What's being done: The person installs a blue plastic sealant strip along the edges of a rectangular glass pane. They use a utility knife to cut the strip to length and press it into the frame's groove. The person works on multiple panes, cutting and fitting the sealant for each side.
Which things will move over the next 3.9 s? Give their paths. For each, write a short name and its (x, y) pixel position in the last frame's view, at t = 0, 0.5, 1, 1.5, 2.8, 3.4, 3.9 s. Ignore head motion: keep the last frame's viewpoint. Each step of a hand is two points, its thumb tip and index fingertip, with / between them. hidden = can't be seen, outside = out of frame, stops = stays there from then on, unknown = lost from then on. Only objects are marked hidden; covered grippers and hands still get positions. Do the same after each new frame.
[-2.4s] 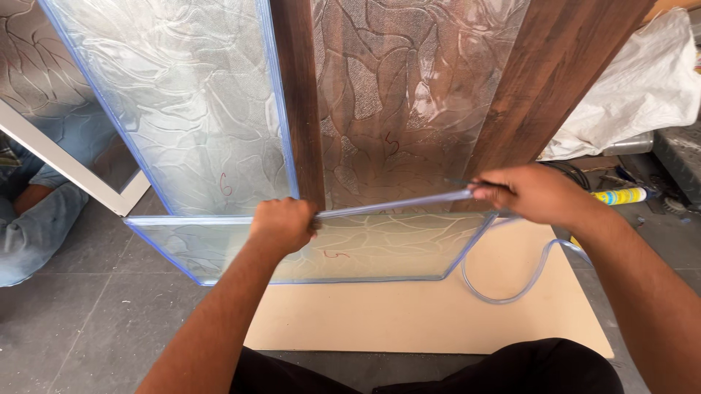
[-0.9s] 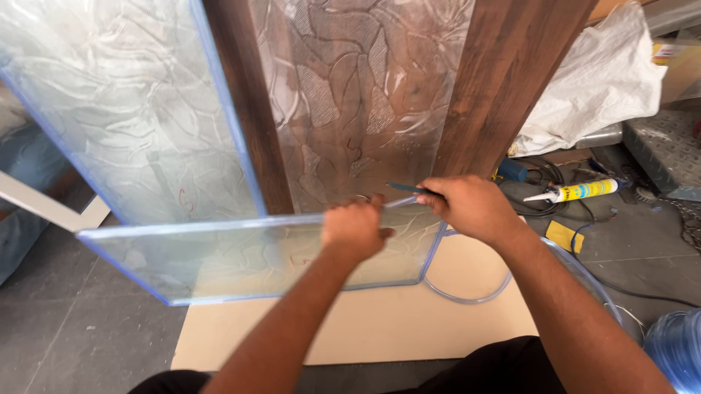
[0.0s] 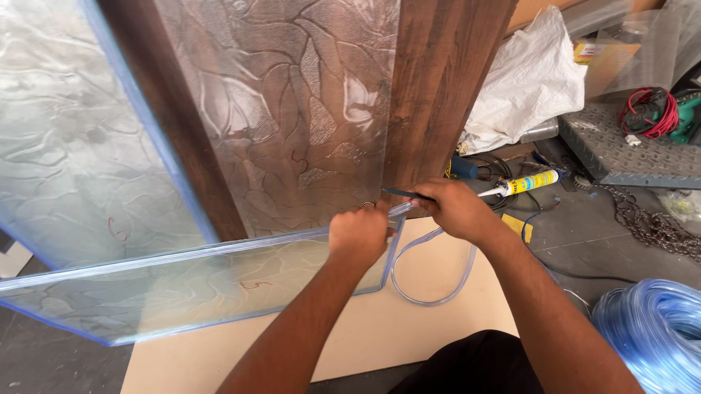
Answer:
textured glass pane with blue edging: (214, 285) (222, 284) (228, 286) (234, 284) (219, 286) stops
dark blue cutting blade: (407, 195) (409, 199) (407, 208) (405, 218) (404, 226) (405, 229) (407, 216)
long blue plastic sealant strip: (436, 302) (439, 301) (433, 303) (477, 271) (473, 259) stops
left hand: (392, 235)/(378, 219) (389, 232)/(382, 203) (394, 220)/(392, 212) stops
right hand: (415, 203)/(410, 195) (420, 208)/(410, 197) (448, 228)/(448, 227) (411, 241)/(415, 232) (407, 238)/(411, 236) (408, 245)/(414, 244) (415, 241)/(419, 231)

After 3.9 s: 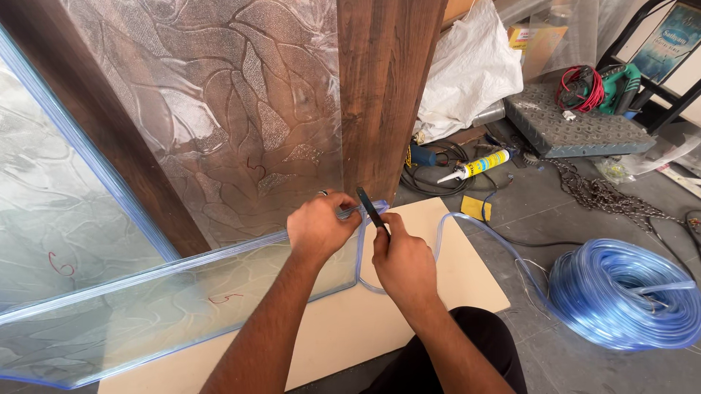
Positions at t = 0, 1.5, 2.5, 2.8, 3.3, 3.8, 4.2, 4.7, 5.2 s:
dark blue cutting blade: (370, 209) (360, 200) (360, 205) (358, 204) (365, 202) (361, 198) (365, 205) (389, 227) (366, 190)
long blue plastic sealant strip: (438, 243) (429, 242) (420, 244) (419, 244) (420, 238) (421, 245) (419, 240) (420, 228) (416, 266)
right hand: (380, 232)/(384, 221) (372, 228)/(374, 220) (367, 222)/(367, 213) (368, 219)/(366, 214) (376, 219)/(374, 216) (371, 210)/(371, 212) (374, 220)/(373, 217) (406, 239)/(398, 239) (359, 212)/(362, 199)

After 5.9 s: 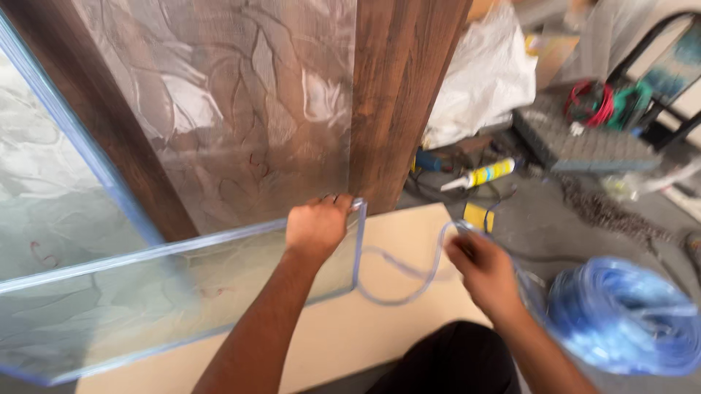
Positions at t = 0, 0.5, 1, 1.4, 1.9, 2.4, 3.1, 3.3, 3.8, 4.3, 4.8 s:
textured glass pane with blue edging: (186, 295) (194, 294) (204, 293) (203, 295) (202, 291) (195, 296) (201, 299) (200, 298) (199, 295) stops
dark blue cutting blade: (466, 239) (410, 220) (378, 217) (396, 240) (392, 232) (386, 234) (395, 225) (393, 225) (417, 240) (402, 224) (387, 215)
left hand: (351, 210)/(343, 207) (356, 224)/(352, 197) (358, 230)/(350, 214) (372, 216)/(360, 204) (371, 214)/(362, 203) (369, 221)/(359, 201) (366, 222)/(359, 211) (368, 225)/(360, 213) (360, 209)/(357, 203) (359, 201)/(354, 198) (357, 204)/(354, 200)
right hand: (448, 247)/(450, 241) (400, 214)/(398, 207) (373, 218)/(372, 208) (388, 234)/(383, 229) (379, 243)/(376, 236) (374, 237)/(372, 218) (381, 234)/(372, 224) (380, 230)/(370, 216) (407, 240)/(393, 236) (400, 242)/(392, 240) (398, 235)/(393, 230)

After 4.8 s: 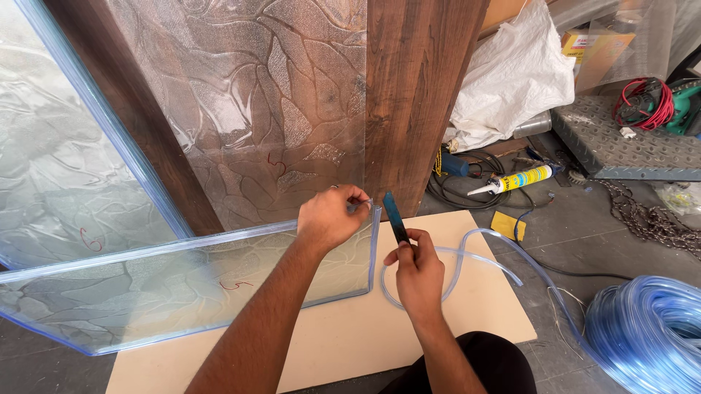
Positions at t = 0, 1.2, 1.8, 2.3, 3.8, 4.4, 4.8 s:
dark blue cutting blade: (395, 221) (389, 215) (393, 210) (388, 203) (390, 191) (382, 209) (376, 218)
right hand: (405, 242)/(401, 237) (396, 236)/(390, 229) (388, 229)/(389, 225) (375, 222)/(375, 214) (392, 210)/(384, 208) (389, 224)/(380, 223) (383, 226)/(372, 233)

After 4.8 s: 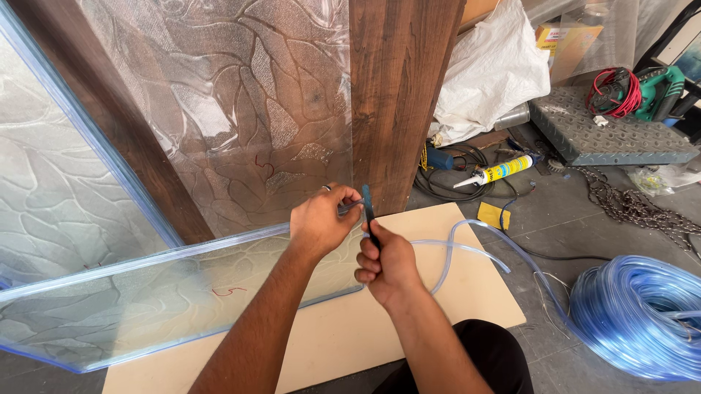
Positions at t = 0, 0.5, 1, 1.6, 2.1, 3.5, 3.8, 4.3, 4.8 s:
textured glass pane with blue edging: (195, 295) (194, 297) (194, 293) (179, 299) (181, 308) hidden outside outside outside
dark blue cutting blade: (369, 213) (379, 203) (393, 201) (397, 201) hidden (404, 299) stops
left hand: (359, 209)/(355, 203) (360, 210)/(355, 203) (350, 227)/(349, 202) (370, 216)/(360, 204) (369, 238)/(359, 204) (152, 333)/(121, 331) (63, 292)/(39, 295) outside outside
right hand: (375, 222)/(365, 229) (387, 214)/(377, 221) (391, 214)/(378, 212) (395, 217)/(384, 214) (362, 254)/(363, 236) (395, 243)/(418, 219) (298, 234)/(299, 206) (125, 185)/(135, 171) (106, 196)/(116, 187)

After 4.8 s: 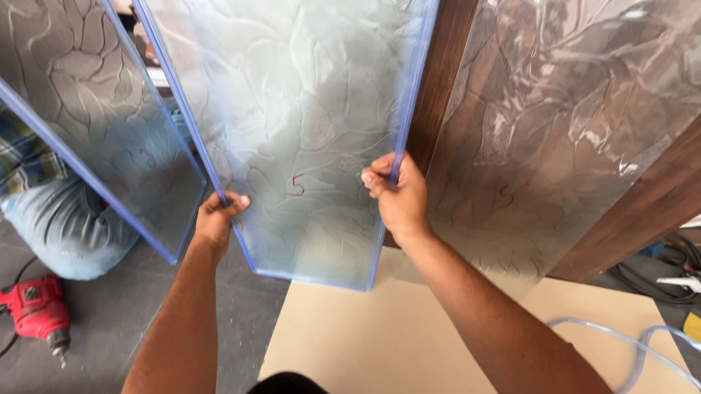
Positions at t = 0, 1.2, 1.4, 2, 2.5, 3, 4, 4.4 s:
textured glass pane with blue edging: (301, 120) (367, 288) (367, 288) (367, 288) (367, 288) (367, 288) (367, 288) hidden
dark blue cutting blade: outside outside outside outside (616, 352) hidden hidden hidden
long blue plastic sealant strip: (640, 361) (640, 361) (640, 361) (640, 361) (632, 352) (674, 357) (697, 364) outside
left hand: (248, 202)/(241, 201) (239, 185)/(196, 166) (296, 200)/(279, 177) (506, 334)/(512, 310) outside/(607, 363) (597, 340)/(582, 324) (641, 350)/(636, 342) outside/(683, 392)
right hand: (365, 173)/(378, 169) (394, 167)/(422, 147) (478, 157)/(500, 141) (629, 307)/(652, 312) (634, 340)/(653, 343) (684, 339)/(671, 336) outside/(692, 377) outside

